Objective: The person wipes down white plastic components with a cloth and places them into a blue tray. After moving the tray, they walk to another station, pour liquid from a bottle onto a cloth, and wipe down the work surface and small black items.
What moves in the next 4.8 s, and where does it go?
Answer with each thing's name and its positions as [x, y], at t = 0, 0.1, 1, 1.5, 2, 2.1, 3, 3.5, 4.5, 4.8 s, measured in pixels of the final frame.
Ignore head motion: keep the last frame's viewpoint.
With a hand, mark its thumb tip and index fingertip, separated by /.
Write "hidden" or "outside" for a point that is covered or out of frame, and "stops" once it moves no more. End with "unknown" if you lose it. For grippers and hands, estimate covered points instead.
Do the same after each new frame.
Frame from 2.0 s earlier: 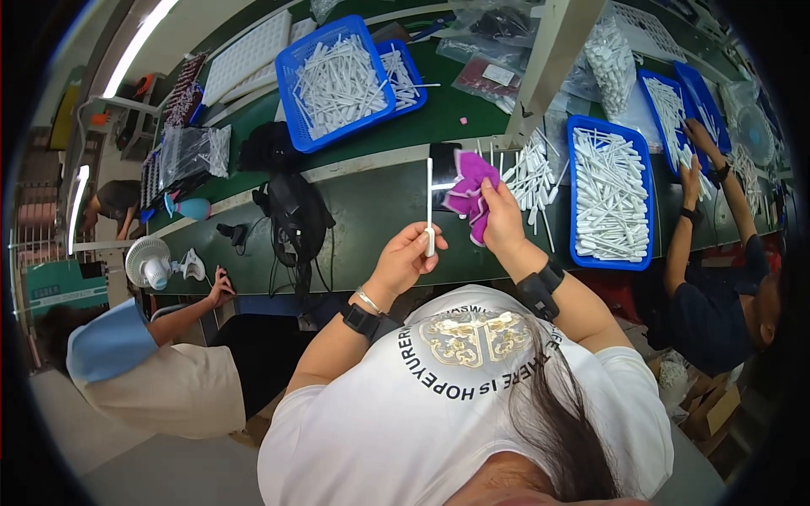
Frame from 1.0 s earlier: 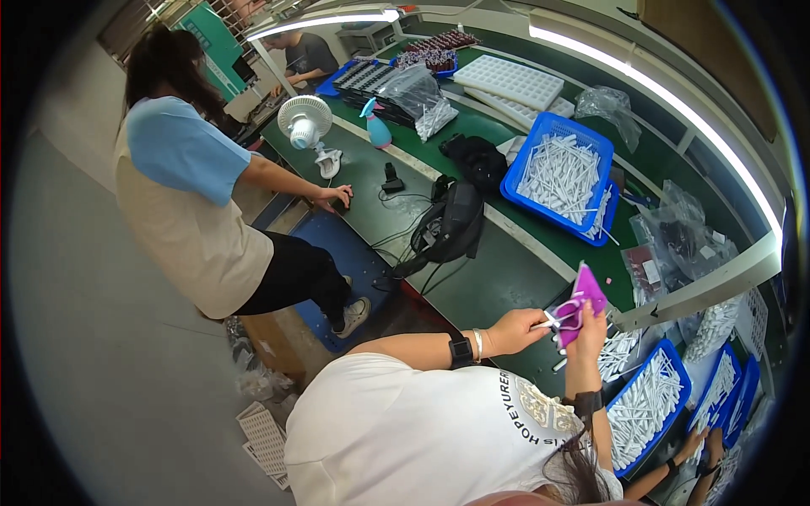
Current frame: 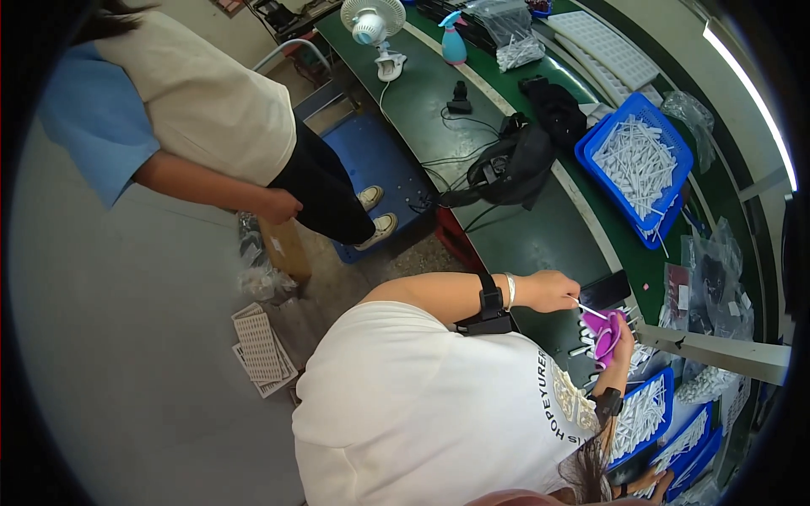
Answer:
purple cloth: [604, 335] [606, 322] [573, 333] [589, 291] [568, 320] [568, 327] [529, 431] [548, 424] [582, 355] [586, 344]
white plastic stick: [587, 309] [591, 288] [590, 295] [582, 252] [574, 274] [575, 300] hidden hidden hidden hidden
large bunch of white plastic sticks: [628, 353] [628, 353] [628, 353] [628, 353] [628, 353] [628, 353] [628, 353] [625, 357] [637, 339] [636, 332]
left hand: [574, 304]/[569, 302] [570, 294]/[565, 301] [598, 283]/[594, 292] [584, 241]/[579, 253] [582, 273]/[579, 276] [588, 302]/[588, 301] [636, 400]/[641, 401] [598, 339]/[612, 320] [608, 345]/[615, 312] [608, 337]/[607, 321]
right hand: [619, 316]/[613, 311] [621, 312]/[614, 305] [587, 316]/[582, 305] [600, 290]/[590, 276] [578, 303]/[571, 292] [578, 308]/[571, 297] [533, 427]/[541, 423] [553, 414]/[566, 403] [594, 340]/[600, 333] [592, 334]/[600, 327]

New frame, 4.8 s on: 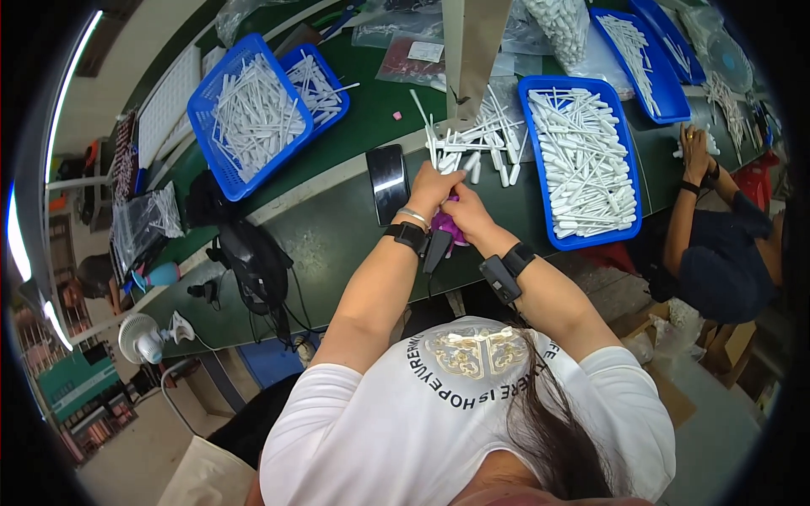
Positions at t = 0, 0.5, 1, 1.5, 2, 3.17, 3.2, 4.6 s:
purple cloth: [447, 224] [467, 233] [365, 269] [361, 261] stops
large bunch of white plastic sticks: [444, 152] [416, 178] [384, 164] [327, 159] [271, 234] hidden hidden hidden
blue mesh basket of white sticks: [251, 116] [251, 116] [251, 116] [251, 116] [246, 117] [223, 81] [222, 82] [224, 149]
left hand: [456, 174]/[439, 167] [432, 177]/[429, 172] [401, 161]/[403, 164] [342, 147]/[355, 143] [283, 227]/[297, 212] [241, 114]/[254, 91] [237, 114]/[251, 90] [223, 200]/[235, 194]
right hand: [442, 205]/[438, 186] [483, 211]/[481, 197] [376, 236]/[373, 232] [405, 182]/[396, 181] [300, 115]/[312, 114] [299, 66]/[307, 54] [298, 69]/[307, 57] [475, 228]/[482, 178]

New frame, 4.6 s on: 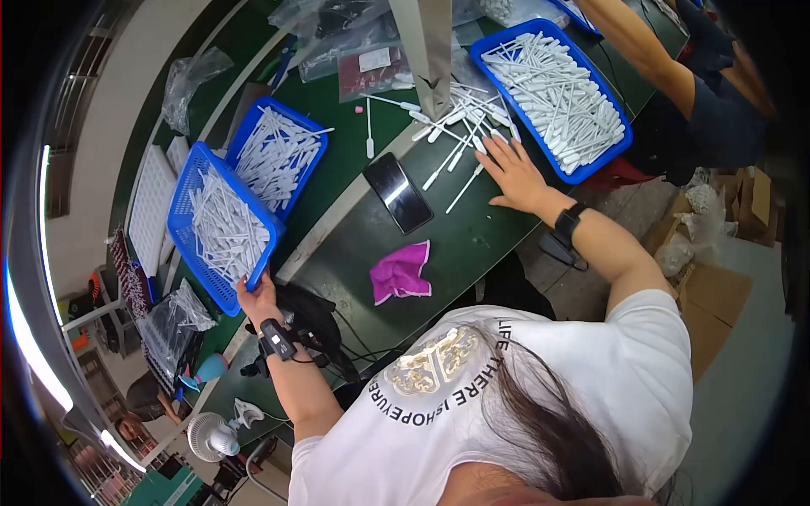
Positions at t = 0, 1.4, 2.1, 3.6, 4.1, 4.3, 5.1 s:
handful of white plastic sticks: [478, 108] [447, 94] [468, 71] [274, 129] hidden hidden hidden
left hand: [243, 276]/[251, 267] [362, 147]/[352, 137] [387, 107]/[388, 97] [377, 268]/[370, 255] [381, 232]/[377, 219] [410, 202]/[407, 180] [447, 164]/[451, 158]
right hand: [490, 202]/[476, 152] [454, 104]/[455, 94] [464, 84]/[469, 77] [269, 143]/[272, 143] [367, 175]/[364, 159] [499, 176]/[506, 156] [498, 155]/[501, 133]

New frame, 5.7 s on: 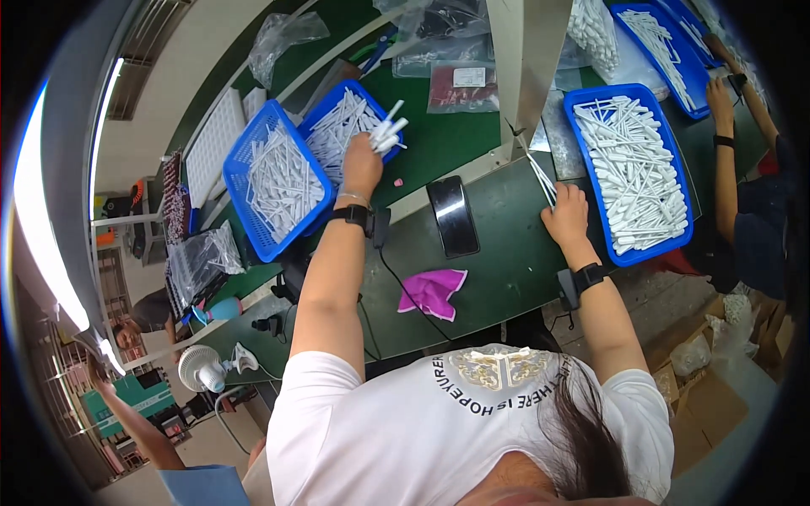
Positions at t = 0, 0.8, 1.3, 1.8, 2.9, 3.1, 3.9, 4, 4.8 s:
purple cloth: [432, 292] [432, 292] [432, 292] [432, 292] [436, 289] [433, 292] [420, 300] [406, 300] [406, 300]
small bunch of white plastic sticks: [543, 181] [393, 116] hidden hidden hidden hidden hidden hidden hidden
white plastic stick: [516, 78] [516, 78] [516, 78] hidden [515, 68] [494, 69] [567, 57] [589, 77] [426, 267]
left hand: [374, 150]/[375, 142] [368, 200]/[352, 185] [381, 190]/[369, 172] [394, 160]/[388, 143] [436, 297]/[433, 284] [431, 302]/[428, 289] [458, 281]/[456, 270] [470, 266]/[475, 259] [440, 247]/[452, 248]
right hand: [553, 203]/[560, 182] [377, 123]/[381, 115] [404, 157]/[405, 138] [446, 176]/[434, 163] [506, 114]/[505, 91] [497, 103]/[492, 93] [560, 60]/[558, 50] [599, 85]/[597, 75] [449, 274]/[440, 252]

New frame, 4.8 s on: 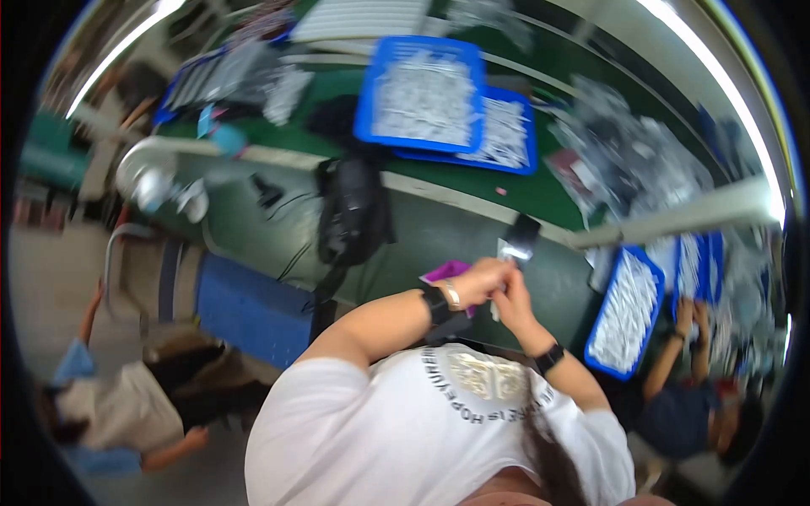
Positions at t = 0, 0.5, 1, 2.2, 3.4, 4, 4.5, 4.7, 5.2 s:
left hand: [516, 263]/[518, 271] [435, 306]/[439, 277] [423, 306]/[422, 282] [429, 302]/[424, 280] [439, 240]/[448, 219] [526, 375]/[527, 366] [663, 376]/[665, 366] [643, 397]/[642, 388] [647, 423]/[643, 419]
right hand: [496, 286]/[505, 266] [537, 161]/[542, 156] [601, 232]/[602, 236] [534, 155]/[541, 139] [490, 462]/[489, 459] [540, 475]/[536, 474] outside [583, 501]/[579, 501] [648, 475]/[645, 475]

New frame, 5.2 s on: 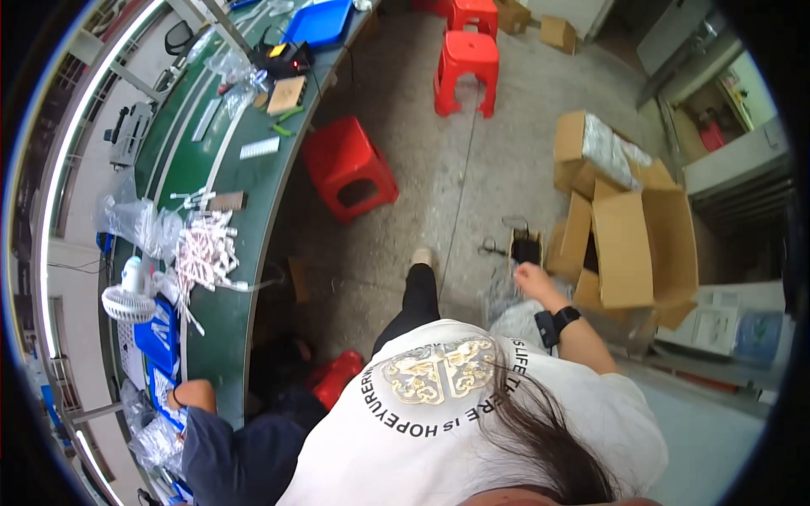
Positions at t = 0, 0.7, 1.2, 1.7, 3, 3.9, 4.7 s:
left hand: [341, 389]/[342, 385] [403, 123]/[400, 122] [393, 35]/[382, 22] [363, 17]/[359, 13] outside outside outside
right hand: [514, 276]/[517, 277] [537, 170]/[538, 176] [521, 68]/[521, 71] [495, 46]/[497, 49] outside outside outside

